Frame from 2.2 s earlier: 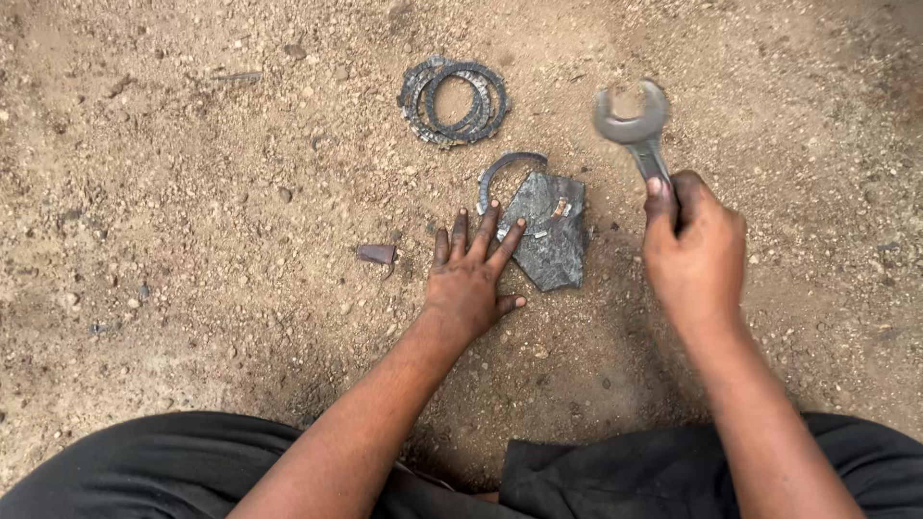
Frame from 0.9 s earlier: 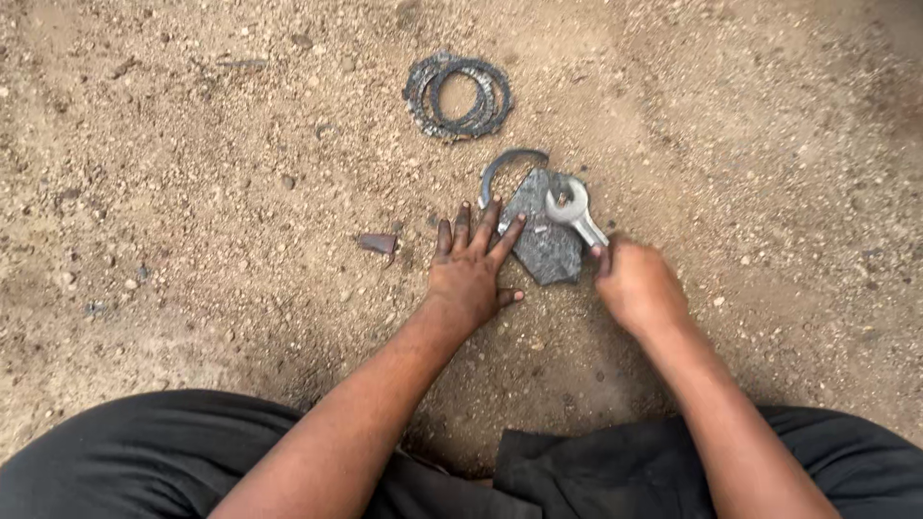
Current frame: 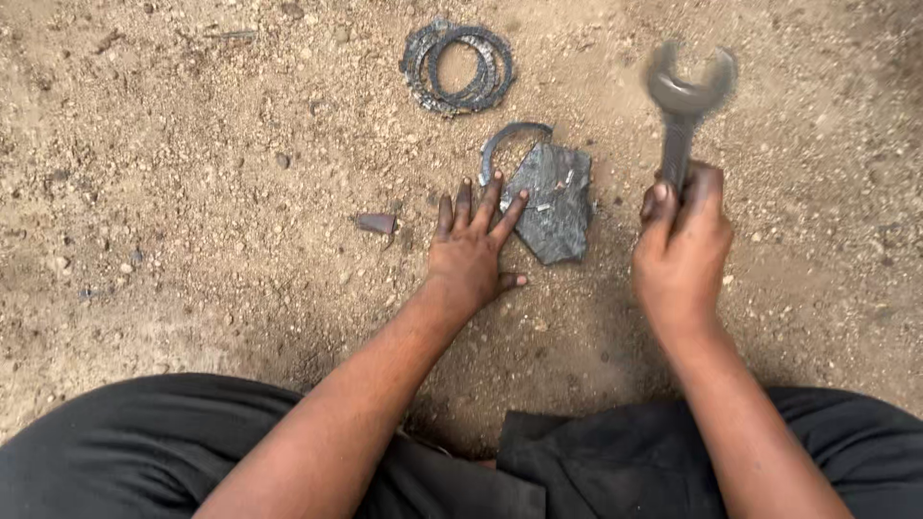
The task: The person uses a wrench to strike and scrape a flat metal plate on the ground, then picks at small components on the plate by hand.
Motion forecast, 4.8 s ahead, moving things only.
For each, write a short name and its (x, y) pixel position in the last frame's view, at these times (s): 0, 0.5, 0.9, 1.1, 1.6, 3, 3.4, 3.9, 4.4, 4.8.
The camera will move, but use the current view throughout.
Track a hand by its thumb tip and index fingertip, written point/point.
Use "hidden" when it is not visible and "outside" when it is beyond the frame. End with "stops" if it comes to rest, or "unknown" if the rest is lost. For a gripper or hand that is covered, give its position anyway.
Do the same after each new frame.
silver open-ended wrench: (674, 166) (638, 206) (610, 220) (643, 181) (646, 203) (649, 190) (621, 239) (630, 238) (616, 264) (616, 263)
broken C-shaped clutch plate ring: (486, 156) (490, 154) (489, 156) (493, 152) (494, 149) (495, 156) (497, 157) (505, 165) stops
left hand: (525, 281)/(524, 190) (530, 283)/(529, 192) (526, 283)/(528, 193) (529, 280)/(529, 189) (533, 280)/(532, 188) (540, 284)/(534, 195) (539, 279)/(534, 189) (540, 283)/(540, 201) stops
right hand: (666, 195)/(668, 192) (632, 235)/(627, 210) (609, 233)/(606, 219) (645, 197)/(637, 208) (639, 218)/(637, 191) (653, 214)/(640, 217) (611, 241)/(619, 234) (628, 250)/(629, 247) (611, 278)/(627, 272) (621, 287)/(634, 251)

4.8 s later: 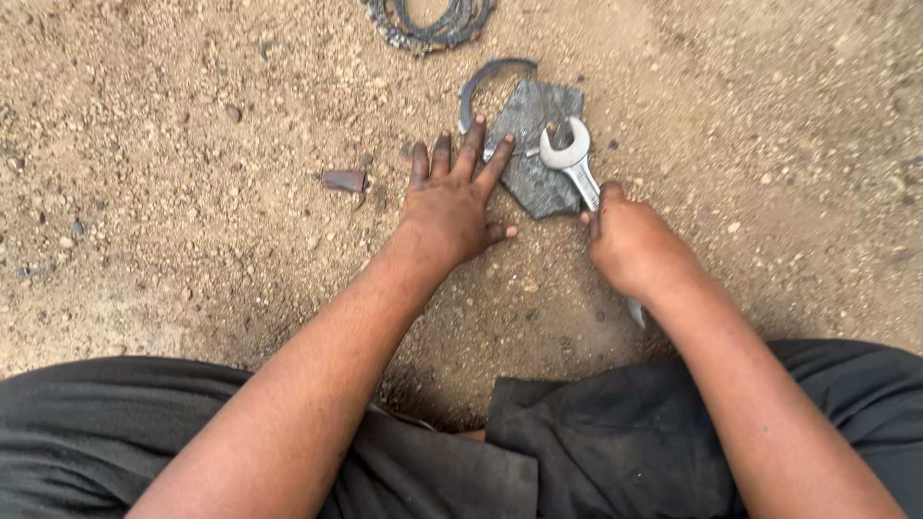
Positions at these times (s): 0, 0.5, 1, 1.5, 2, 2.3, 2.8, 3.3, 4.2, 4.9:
silver open-ended wrench: (596, 205) (582, 210) (601, 196) (661, 134) (622, 146) (676, 123) (591, 188) (643, 126) (732, 113) (724, 192)
broken C-shaped clutch plate ring: (466, 98) (452, 131) (451, 109) (465, 89) (464, 88) (464, 81) (465, 89) (466, 105) (464, 88) (466, 95)
left hand: (513, 235)/(510, 137) (497, 271)/(494, 175) (506, 247)/(501, 152) (516, 235)/(512, 142) (505, 243)/(512, 139) (505, 241)/(512, 134) (509, 242)/(514, 137) (510, 242)/(514, 139) (511, 226)/(514, 123) (537, 180)/(548, 111)
right hand: (600, 231)/(615, 191) (578, 232)/(585, 222) (617, 222)/(612, 208) (650, 155)/(638, 162) (614, 165)/(608, 166) (646, 131)/(634, 139) (601, 178)/(588, 181) (651, 133)/(635, 148) (698, 119)/(666, 151) (721, 165)/(697, 165)

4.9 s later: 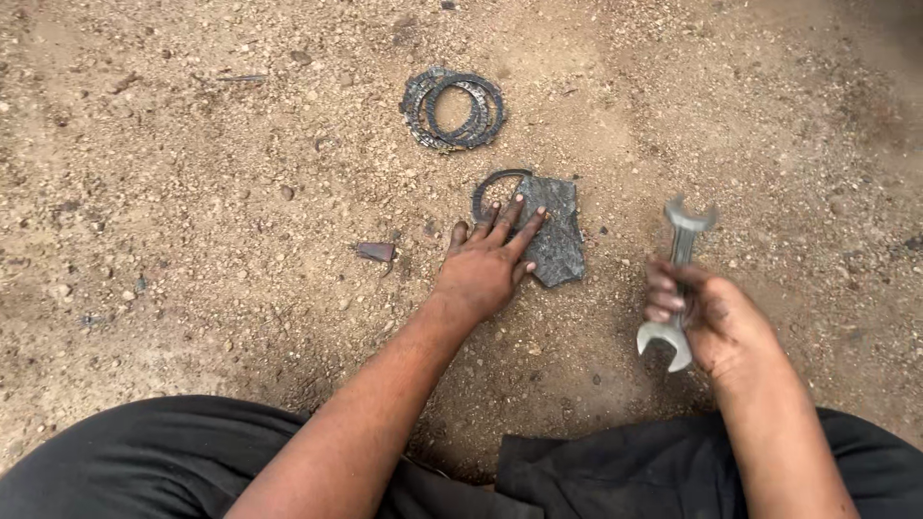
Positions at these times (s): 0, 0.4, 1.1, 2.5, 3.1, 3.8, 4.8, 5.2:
silver open-ended wrench: (679, 281) (660, 276) (646, 258) (638, 248) (643, 236) (615, 275) (624, 259) (644, 245)
broken C-shaped clutch plate ring: (477, 198) (478, 199) (500, 193) (501, 182) stops
left hand: (532, 265)/(541, 213) (476, 218)/(453, 207) (514, 217)/(492, 190) (543, 271)/(535, 212) stops
right hand: (675, 261)/(657, 259) (665, 286)/(649, 285) (638, 288)/(637, 299) (621, 273)/(626, 294) (629, 268)/(632, 296) (624, 279)/(635, 294) (630, 271)/(642, 284) (638, 275)/(647, 286)

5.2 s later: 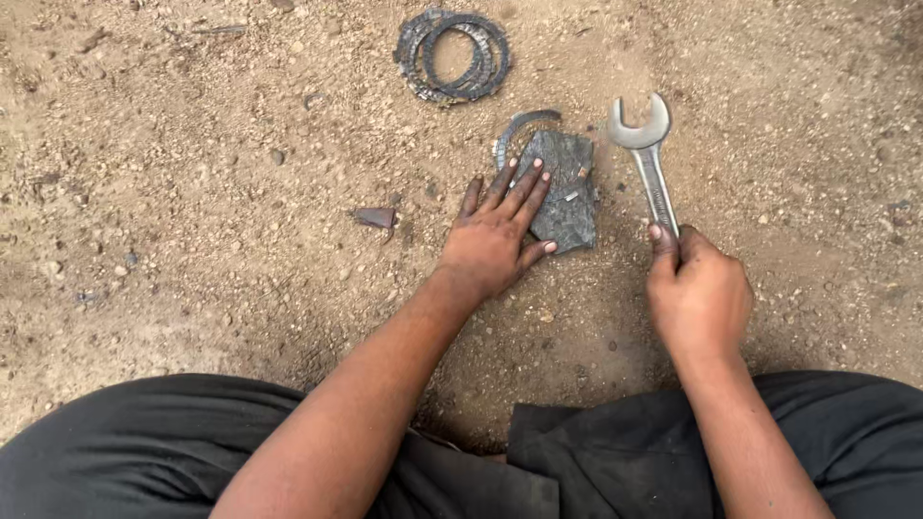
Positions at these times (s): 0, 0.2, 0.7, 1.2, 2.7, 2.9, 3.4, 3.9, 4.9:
silver open-ended wrench: (660, 209) (648, 230) (664, 212) (655, 219) (631, 222) (645, 219) (617, 251) (638, 234) (643, 215)
broken C-shaped clutch plate ring: (500, 146) (499, 142) (498, 149) (475, 171) (477, 168) (484, 160) (494, 141) (503, 153) (500, 153)
left hand: (551, 249)/(543, 177) (554, 244)/(546, 173) (558, 231)/(541, 176) (532, 217)/(545, 208) (519, 224)/(543, 212) (512, 217)/(536, 213) (533, 201)/(540, 193) (554, 205)/(484, 174) (552, 205)/(487, 182)
right hand: (653, 244)/(663, 254) (650, 246)/(659, 255) (657, 231)/(654, 261) (656, 233)/(653, 257) (638, 241)/(646, 256) (633, 236)/(636, 255) (614, 269)/(619, 261) (634, 233)/(641, 258) (628, 233)/(644, 258)

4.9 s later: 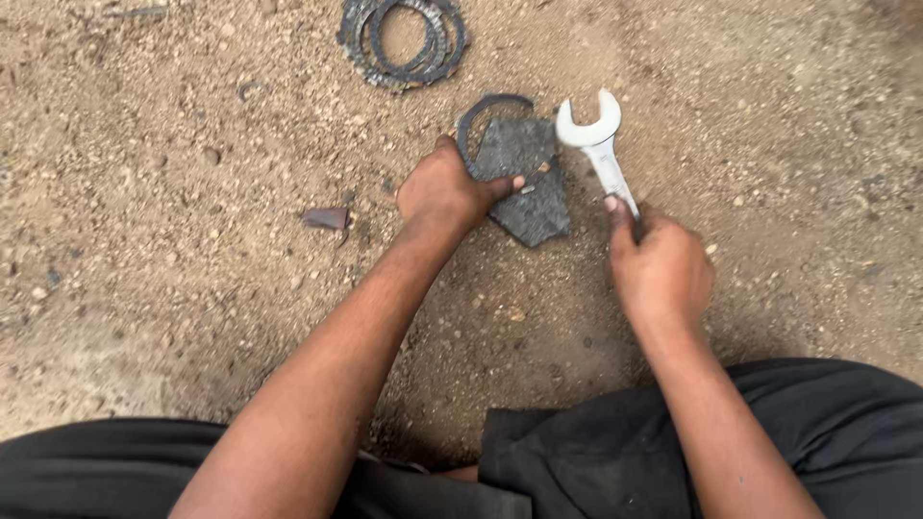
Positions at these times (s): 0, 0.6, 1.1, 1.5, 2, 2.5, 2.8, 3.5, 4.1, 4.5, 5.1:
silver open-ended wrench: (620, 195) (608, 211) (607, 213) (614, 208) (610, 216) (591, 219) (595, 220) (603, 209) (601, 203) (601, 211) (594, 212)
right hand: (605, 215)/(622, 240) (604, 211)/(625, 237) (601, 221)/(623, 242) (601, 222)/(618, 237) (598, 221)/(618, 241) (588, 224)/(605, 246) (593, 219)/(612, 243) (598, 219)/(616, 238) (601, 212)/(618, 227) (596, 219)/(615, 235) (593, 227)/(606, 245)

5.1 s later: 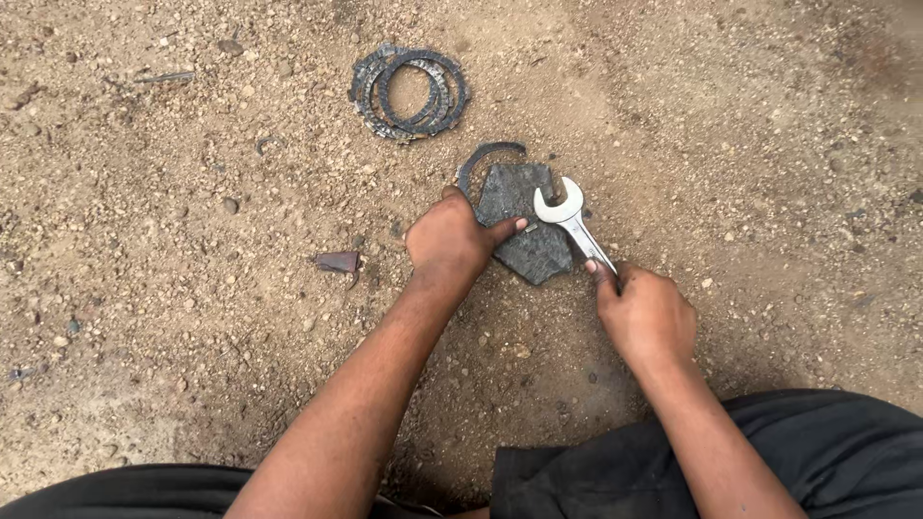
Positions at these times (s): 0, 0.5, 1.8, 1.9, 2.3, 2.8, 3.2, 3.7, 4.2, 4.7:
silver open-ended wrench: (596, 257) (598, 258) (628, 224) (614, 233) (603, 256) (601, 249) stops
right hand: (595, 272)/(608, 288) (593, 265)/(611, 280) (615, 239)/(635, 258) (611, 249)/(628, 266) (602, 261)/(626, 277) (596, 256)/(617, 272) (595, 261)/(616, 274) (606, 253)/(626, 271) (609, 251)/(628, 264) (605, 250)/(623, 264)

